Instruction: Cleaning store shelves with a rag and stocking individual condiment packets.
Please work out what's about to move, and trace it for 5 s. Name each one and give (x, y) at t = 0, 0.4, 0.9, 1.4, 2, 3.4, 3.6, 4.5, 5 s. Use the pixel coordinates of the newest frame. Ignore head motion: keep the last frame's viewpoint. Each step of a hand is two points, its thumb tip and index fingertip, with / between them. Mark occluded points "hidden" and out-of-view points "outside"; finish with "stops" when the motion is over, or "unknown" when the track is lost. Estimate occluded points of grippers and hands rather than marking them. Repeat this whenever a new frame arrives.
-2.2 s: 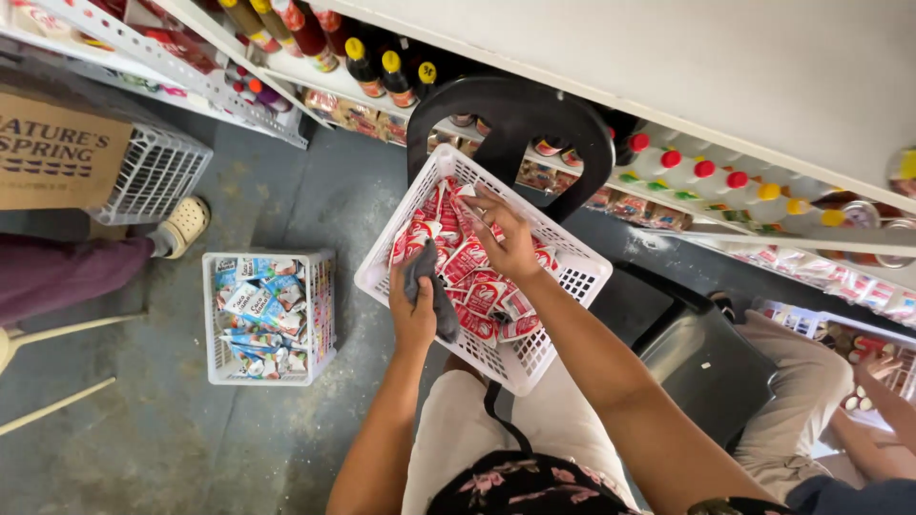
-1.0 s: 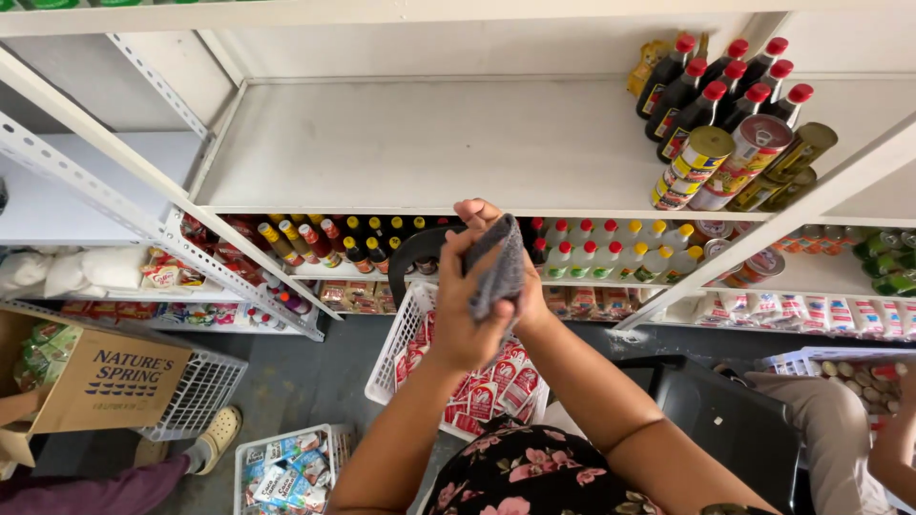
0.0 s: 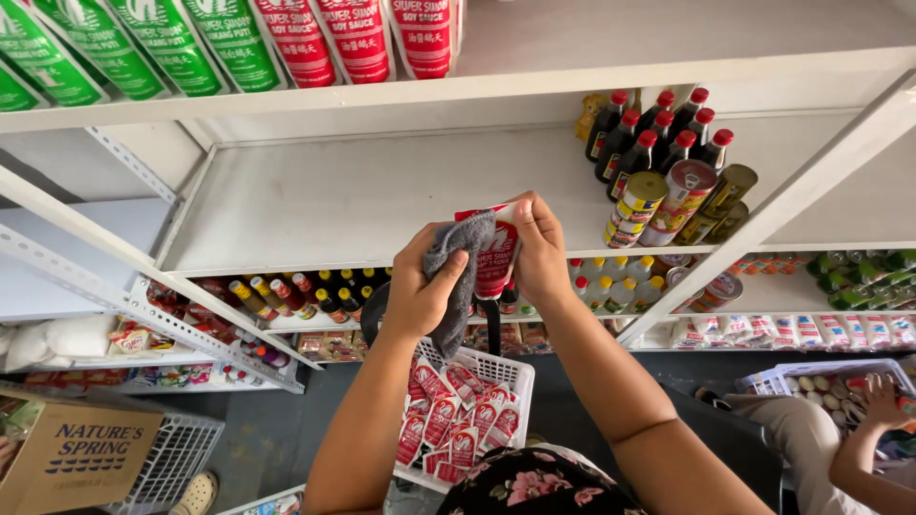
gray cleaning rag: (455, 272) (508, 177) (555, 25) (548, 58) (552, 59) (490, 173) (436, 282) (445, 429) (436, 428)
red soy sauce pouch: (492, 252) (549, 154) outside outside outside hidden hidden hidden hidden
left hand: (466, 251)/(467, 237) (515, 152)/(516, 142) (544, 55)/outside (550, 77)/(563, 41) (551, 72)/(561, 40) (492, 192)/(487, 157) (441, 286)/(429, 270) (453, 417)/(445, 412) (437, 405)/(436, 404)
right hand: (524, 203)/(507, 219) (526, 210)/(531, 162) outside outside outside (537, 105)/(537, 108) (473, 278)/(470, 276) (466, 405)/(468, 405) (454, 387)/(458, 384)

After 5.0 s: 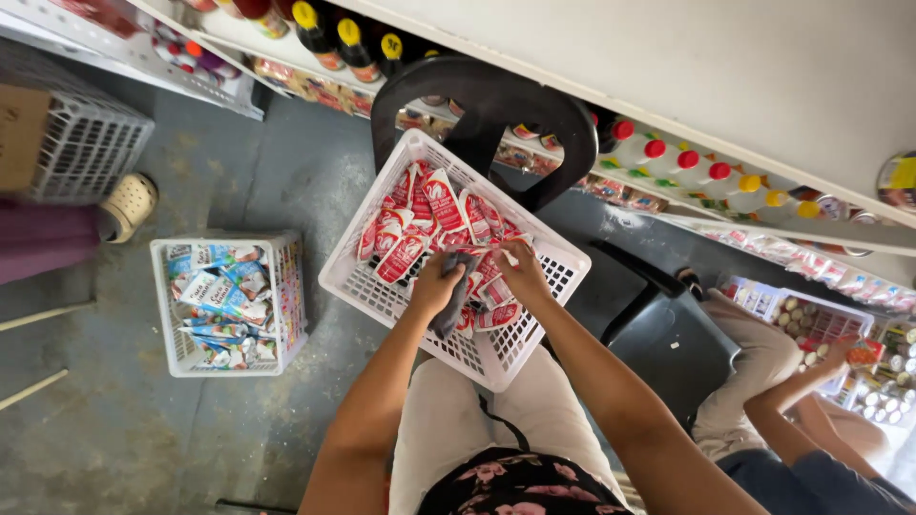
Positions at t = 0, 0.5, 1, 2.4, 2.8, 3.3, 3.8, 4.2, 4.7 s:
gray cleaning rag: (452, 290) (449, 341) (612, 489) outside outside outside hidden hidden hidden
red soy sauce pouch: (491, 263) (507, 244) (611, 389) (799, 500) (782, 398) (882, 432) outside hidden hidden
left hand: (465, 265)/(461, 256) (440, 314)/(463, 297) (635, 486)/(656, 491) outside outside/(684, 506) outside unknown
right hand: (495, 255)/(500, 247) (534, 262)/(507, 226) (708, 452)/(541, 332) outside/(692, 484) outside/(856, 417) outside outside unknown

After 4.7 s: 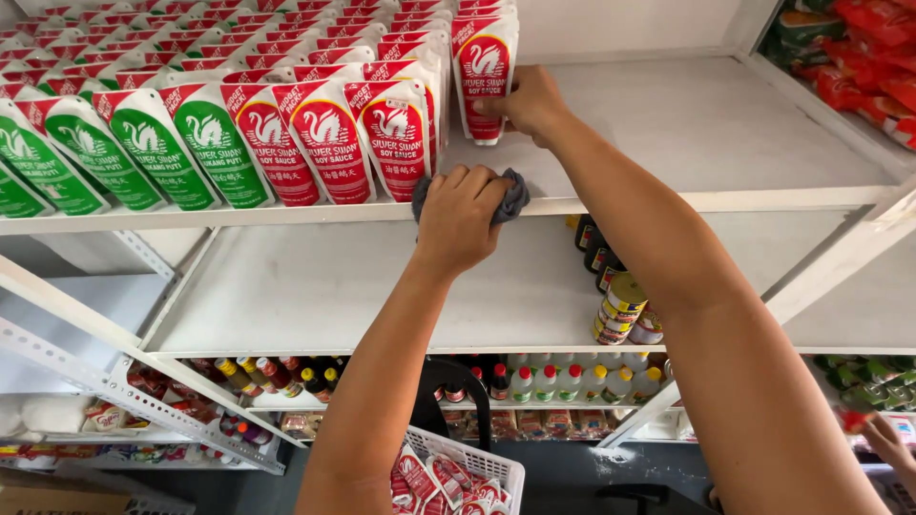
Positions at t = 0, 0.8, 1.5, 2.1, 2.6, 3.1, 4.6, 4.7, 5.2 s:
gray cleaning rag: (501, 197) (504, 198) (395, 358) (346, 492) (351, 510) (318, 493) (371, 440) (383, 467) (350, 457)
red soy sauce pouch: (484, 77) (485, 88) (444, 166) stops
red soy sauce pouch: hidden hidden hidden hidden (430, 476) (399, 448) (384, 404) (387, 392) (369, 398)
left hand: (499, 210)/(511, 186) (499, 208)/(510, 186) (399, 369)/(391, 344) (349, 489)/(340, 480) (357, 510)/(347, 497) (321, 493)/(310, 476) (392, 455)/(373, 433) (390, 465)/(381, 447) (349, 441)/(346, 428)
right hand: (477, 108)/(485, 95) (483, 119)/(490, 92) (464, 310)/(479, 292) (430, 506)/(436, 497) (429, 483)/(431, 463) (408, 458)/(407, 448) (420, 377)/(359, 371) (410, 368)/(376, 350) (371, 395)/(381, 379)

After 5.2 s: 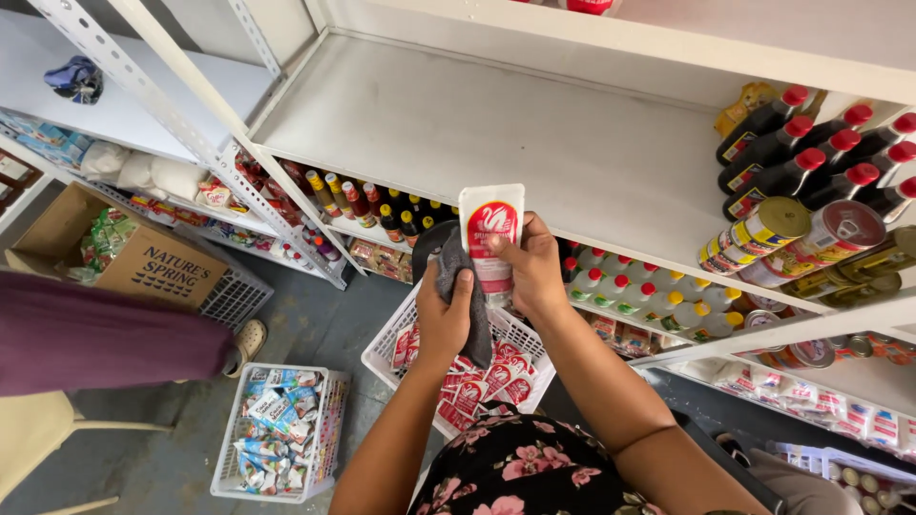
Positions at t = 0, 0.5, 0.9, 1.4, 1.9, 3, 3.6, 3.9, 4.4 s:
gray cleaning rag: (461, 286) (448, 244) (520, 232) (499, 266) (512, 221) (732, 29) (639, 108) (482, 246) (426, 335)
red soy sauce pouch: (492, 237) (501, 252) (540, 202) (540, 208) (633, 158) outside outside stops
left hand: (466, 271)/(461, 259) (462, 235)/(443, 213) (541, 257)/(524, 220) (522, 241)/(533, 223) (528, 212)/(531, 186) (715, 63)/(768, 2) (630, 149)/(659, 89) (490, 265)/(486, 230) (433, 345)/(425, 325)
right hand: (494, 236)/(505, 225) (522, 251)/(506, 218) (607, 243)/(554, 188) (594, 234)/(622, 178) (652, 182)/(651, 172) outside outside (538, 245)/(546, 237) (465, 369)/(469, 363)

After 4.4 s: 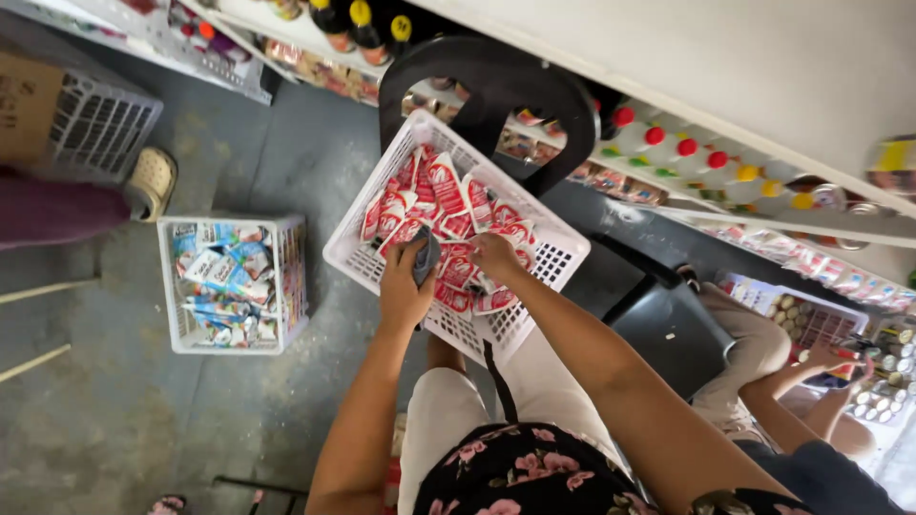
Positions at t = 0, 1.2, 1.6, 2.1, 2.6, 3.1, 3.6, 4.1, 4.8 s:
gray cleaning rag: (424, 256) (502, 346) (637, 392) (650, 424) (569, 409) outside (624, 466) outside hidden
red soy sauce pouch: hidden (564, 347) (642, 412) outside (597, 314) (671, 476) outside hidden hidden
left hand: (435, 269)/(422, 241) (535, 339)/(534, 306) (674, 413)/(647, 358) (667, 444)/(664, 386) (562, 438)/(590, 320) outside/(781, 466) (677, 487)/(682, 403) outside unknown
right hand: (467, 258)/(471, 246) (615, 306)/(568, 279) (668, 361)/(613, 273) (765, 458)/(766, 311) (573, 269)/(574, 230) (689, 381)/(622, 318) (870, 415)/outside outside unknown

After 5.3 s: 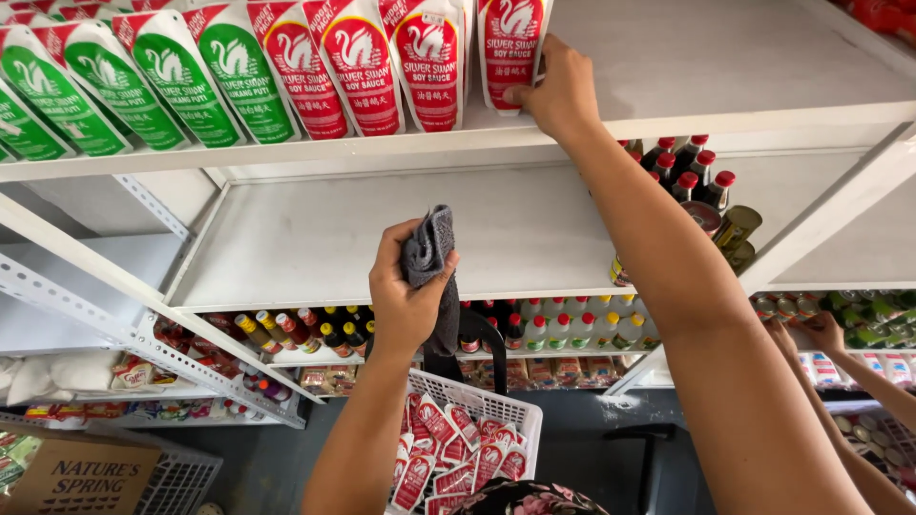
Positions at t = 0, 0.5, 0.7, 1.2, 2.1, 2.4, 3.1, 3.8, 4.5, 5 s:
gray cleaning rag: (434, 267) (436, 294) (413, 323) (381, 414) (398, 465) (389, 443) (410, 368) (439, 405) (414, 349) (429, 390)
red soy sauce pouch: (511, 46) (505, 95) stops
red soy sauce pouch: hidden hidden hidden (417, 385) (399, 387) (397, 369) (413, 372) (447, 361) (445, 424) (466, 365)
left hand: (455, 254)/(429, 229) (458, 286)/(434, 257) (428, 316)/(411, 292) (384, 401)/(378, 395) (402, 449)/(398, 446) (392, 430)/(388, 427) (424, 367)/(400, 347) (448, 384)/(441, 360) (429, 352)/(403, 324) (455, 368)/(422, 337)

